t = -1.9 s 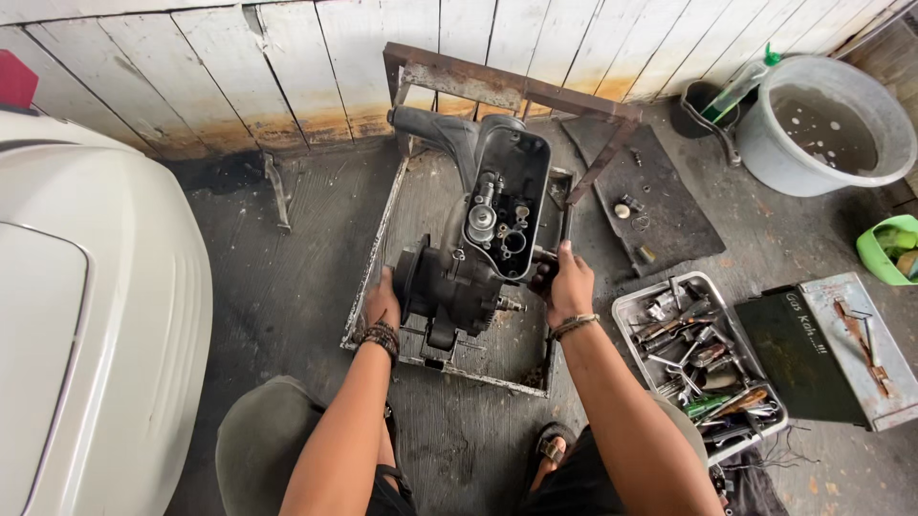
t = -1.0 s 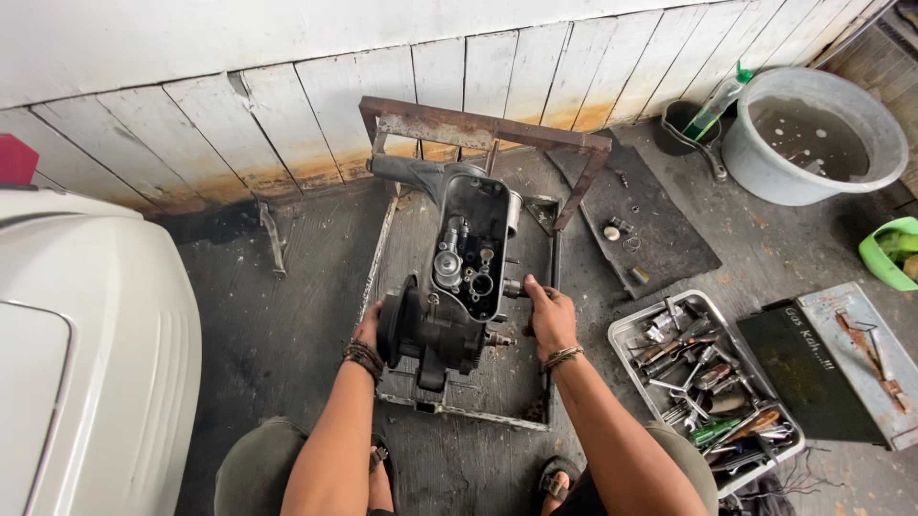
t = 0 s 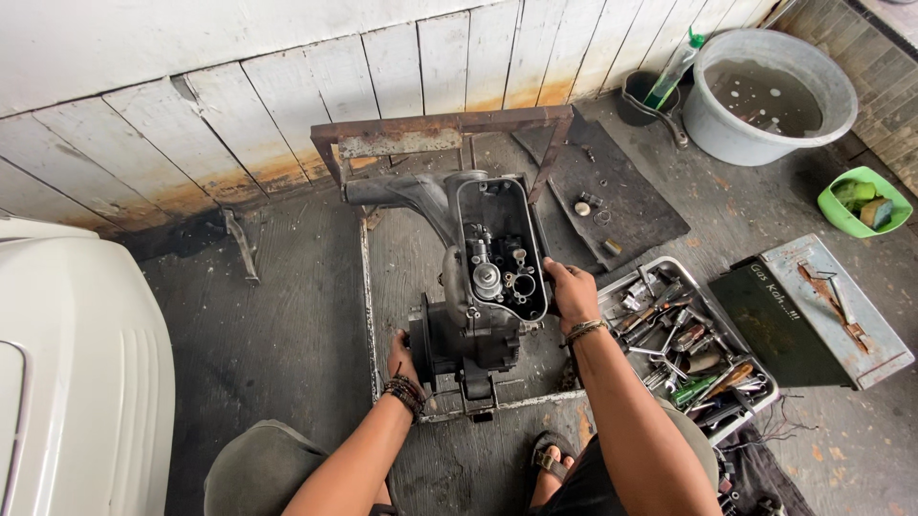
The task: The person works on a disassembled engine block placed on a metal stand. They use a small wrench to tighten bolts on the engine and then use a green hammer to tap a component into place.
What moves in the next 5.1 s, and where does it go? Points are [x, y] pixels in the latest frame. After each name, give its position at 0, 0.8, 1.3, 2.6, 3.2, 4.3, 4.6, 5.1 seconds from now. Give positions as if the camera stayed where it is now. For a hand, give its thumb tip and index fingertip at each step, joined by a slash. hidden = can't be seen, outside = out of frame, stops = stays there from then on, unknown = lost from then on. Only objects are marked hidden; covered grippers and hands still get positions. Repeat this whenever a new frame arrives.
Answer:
small silver wrench: hidden [555, 267] [545, 268] [543, 271] [534, 269] [526, 263] hidden hidden
left hand: [401, 331]/[409, 342] [472, 246]/[473, 224] [487, 280]/[474, 257] [508, 283]/[499, 250] [499, 275]/[499, 255] [506, 271]/[503, 243] [500, 267]/[495, 241] [485, 248]/[491, 229]
right hand: [536, 260]/[538, 272] [537, 259]/[528, 250] [522, 275]/[527, 261] [517, 262]/[534, 268] [517, 264]/[529, 270] [510, 257]/[528, 264] [508, 254]/[526, 261] [504, 245]/[515, 245]

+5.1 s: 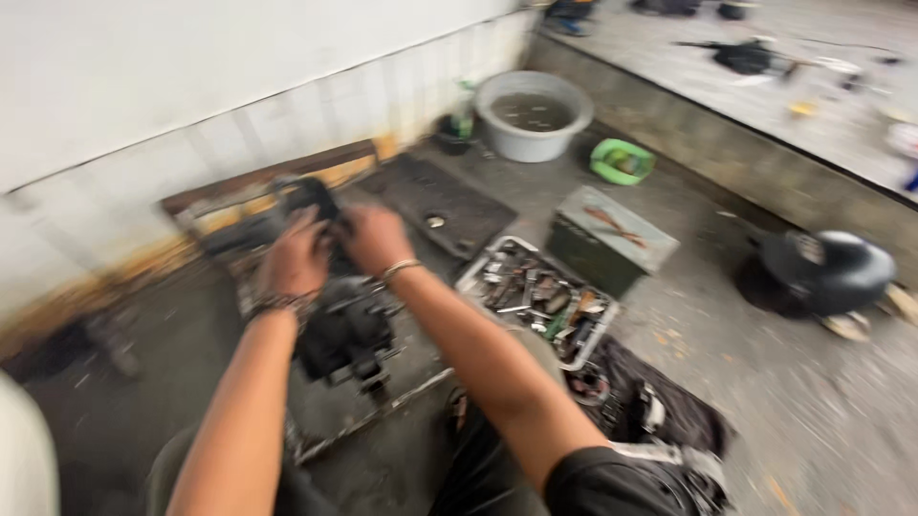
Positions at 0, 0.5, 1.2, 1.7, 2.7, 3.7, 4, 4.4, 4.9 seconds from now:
right hand: [337, 230]/[348, 229] [345, 231]/[358, 225] [349, 239]/[363, 236] [350, 234]/[366, 234] [350, 237]/[372, 229] [344, 236]/[364, 223] [342, 227]/[358, 224] [350, 234]/[365, 228] [345, 236]/[367, 225]

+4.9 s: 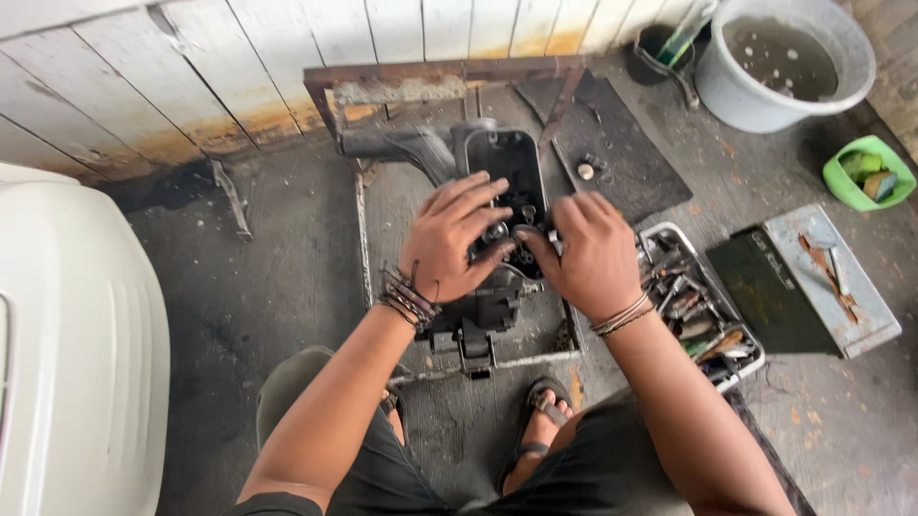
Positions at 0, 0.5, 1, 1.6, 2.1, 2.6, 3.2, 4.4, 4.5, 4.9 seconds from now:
small silver wrench: [551, 235] [544, 228] [536, 228] [552, 231] [560, 230] [557, 230] [546, 220] [536, 223] stops
left hand: [517, 241]/[512, 212] [512, 238]/[508, 214] [513, 238]/[509, 214] [511, 238]/[508, 213] [541, 228]/[540, 215] [543, 227]/[532, 223] [546, 223]/[525, 230] [530, 228]/[535, 217] [534, 225]/[536, 219] [535, 225]/[524, 225]
right hand: [522, 233]/[556, 228] [524, 236]/[544, 223] [531, 230]/[542, 226] [532, 230]/[537, 219] [572, 207]/[568, 200] [568, 207]/[567, 203] [552, 222]/[552, 215] [531, 224]/[539, 220] [532, 226]/[539, 223] [532, 222]/[549, 223]

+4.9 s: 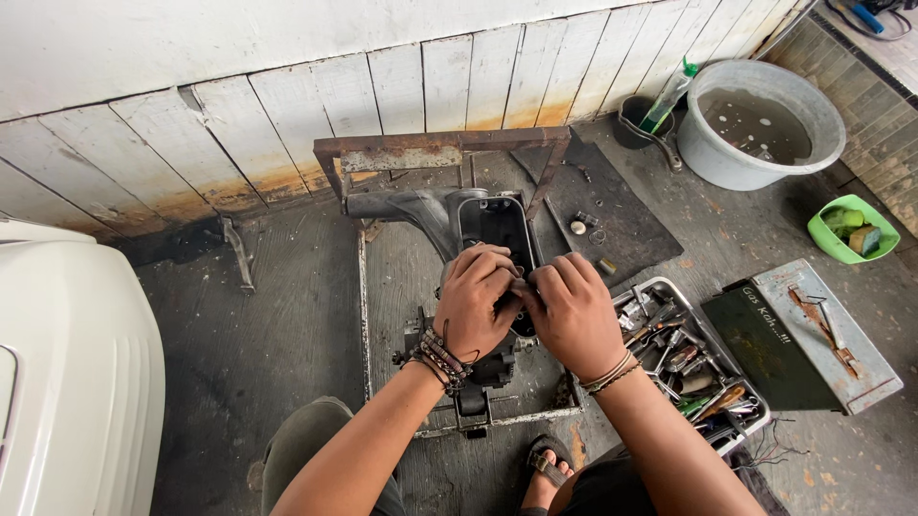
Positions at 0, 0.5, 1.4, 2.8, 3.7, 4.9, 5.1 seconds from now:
left hand: [524, 287]/[513, 287] [524, 285]/[523, 281] [524, 290]/[522, 283] [522, 286]/[517, 288] [525, 293]/[529, 280] [525, 293]/[531, 275] [521, 290]/[524, 285]

